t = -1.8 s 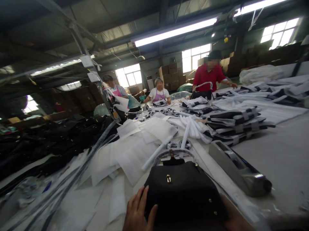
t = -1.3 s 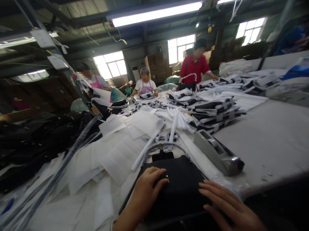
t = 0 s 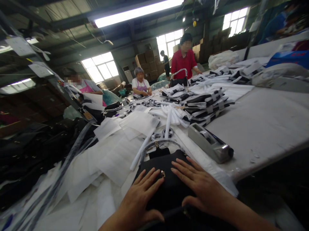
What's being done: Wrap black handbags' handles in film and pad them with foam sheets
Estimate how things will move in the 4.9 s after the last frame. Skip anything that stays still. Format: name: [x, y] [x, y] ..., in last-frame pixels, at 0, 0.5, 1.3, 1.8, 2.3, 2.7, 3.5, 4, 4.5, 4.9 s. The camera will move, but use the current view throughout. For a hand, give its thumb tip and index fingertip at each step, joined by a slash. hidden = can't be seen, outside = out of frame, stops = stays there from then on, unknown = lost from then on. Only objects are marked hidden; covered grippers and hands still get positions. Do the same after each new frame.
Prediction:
thin white foam sheet: [144, 123] [144, 123] [144, 123] [139, 122] [135, 131] [160, 170] [159, 177] [160, 175] [161, 173] [163, 176]
left hand: [163, 220]/[164, 178] [156, 199]/[166, 192] [165, 197]/[172, 194] unknown
right hand: [185, 198]/[172, 169] [187, 186]/[168, 184] [158, 150]/[155, 150] [136, 130]/[137, 125] [154, 139]/[143, 132] [180, 189]/[162, 183] [185, 196]/[164, 188] [185, 194]/[164, 188] [187, 194]/[165, 186] [187, 195]/[168, 185]

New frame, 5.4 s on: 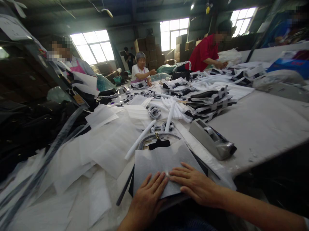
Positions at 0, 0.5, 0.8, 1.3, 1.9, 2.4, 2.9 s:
left hand: [163, 198]/[168, 179] [164, 199]/[169, 180] [164, 200]/[169, 180] [163, 201]/[169, 180] [163, 200]/[169, 180] [164, 201]/[168, 179] [165, 206]/[169, 180]
right hand: [180, 192]/[168, 178] [176, 184]/[166, 175] [177, 184]/[167, 178] [177, 184]/[167, 177] [177, 184]/[165, 178] [177, 183]/[164, 175] [178, 185]/[165, 173]

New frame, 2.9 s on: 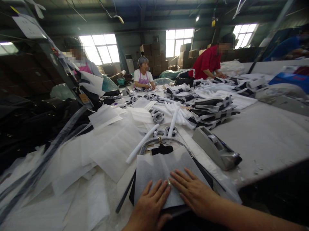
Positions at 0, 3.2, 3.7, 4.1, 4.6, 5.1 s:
black handbag with gold clasp: [170, 182] [164, 162] [164, 161] [164, 160] [165, 165] [165, 163]
thin white foam sheet: [166, 177] [164, 163] [165, 162] [165, 162] [166, 168] [165, 165]
right hand: [182, 195]/[168, 180] [176, 162]/[173, 160] unknown

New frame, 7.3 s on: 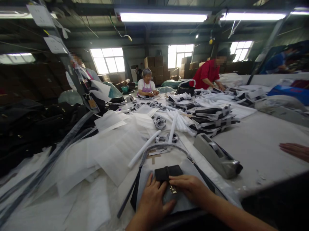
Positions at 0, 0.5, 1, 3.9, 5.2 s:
white foam tube: [172, 128] [172, 128] [172, 128] [174, 109] hidden
left hand: [176, 203]/[173, 180] [174, 204]/[174, 192] [173, 205]/[179, 199] unknown
right hand: [176, 186]/[168, 184] [176, 192]/[169, 188] [172, 189]/[171, 194] [175, 122]/[175, 117] [202, 212]/[189, 204]

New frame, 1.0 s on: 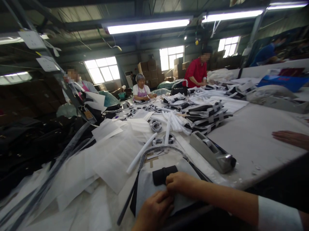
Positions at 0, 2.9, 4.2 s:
white foam tube: [168, 130] [166, 111] hidden
right hand: [170, 190]/[169, 194] [167, 123]/[167, 118] [196, 208]/[183, 202]

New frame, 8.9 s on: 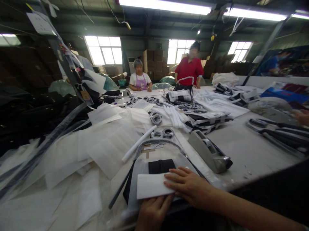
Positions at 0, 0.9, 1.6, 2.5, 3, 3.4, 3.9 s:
black handbag with gold clasp: [163, 181] [165, 181] [167, 181] [165, 182] [166, 179] [165, 175] [164, 174]
thin white foam sheet: [157, 186] [158, 184] [162, 181] [158, 183] [158, 179] [150, 173] [148, 173]
folded white foam pad: [159, 185] [162, 186] [167, 184] [165, 184] [164, 182] [152, 175] [153, 175]
left hand: [166, 205]/[173, 194] [170, 198]/[172, 182] [159, 196]/[173, 185] [162, 199]/[173, 186] [166, 202]/[170, 184] [152, 192]/[158, 173] [155, 187]/[159, 170]
right hand: [177, 195]/[163, 185] [178, 196]/[165, 188] [200, 212]/[191, 204] [201, 214]/[192, 205] [199, 227]/[189, 202] [190, 211]/[182, 185] [187, 202]/[181, 184]

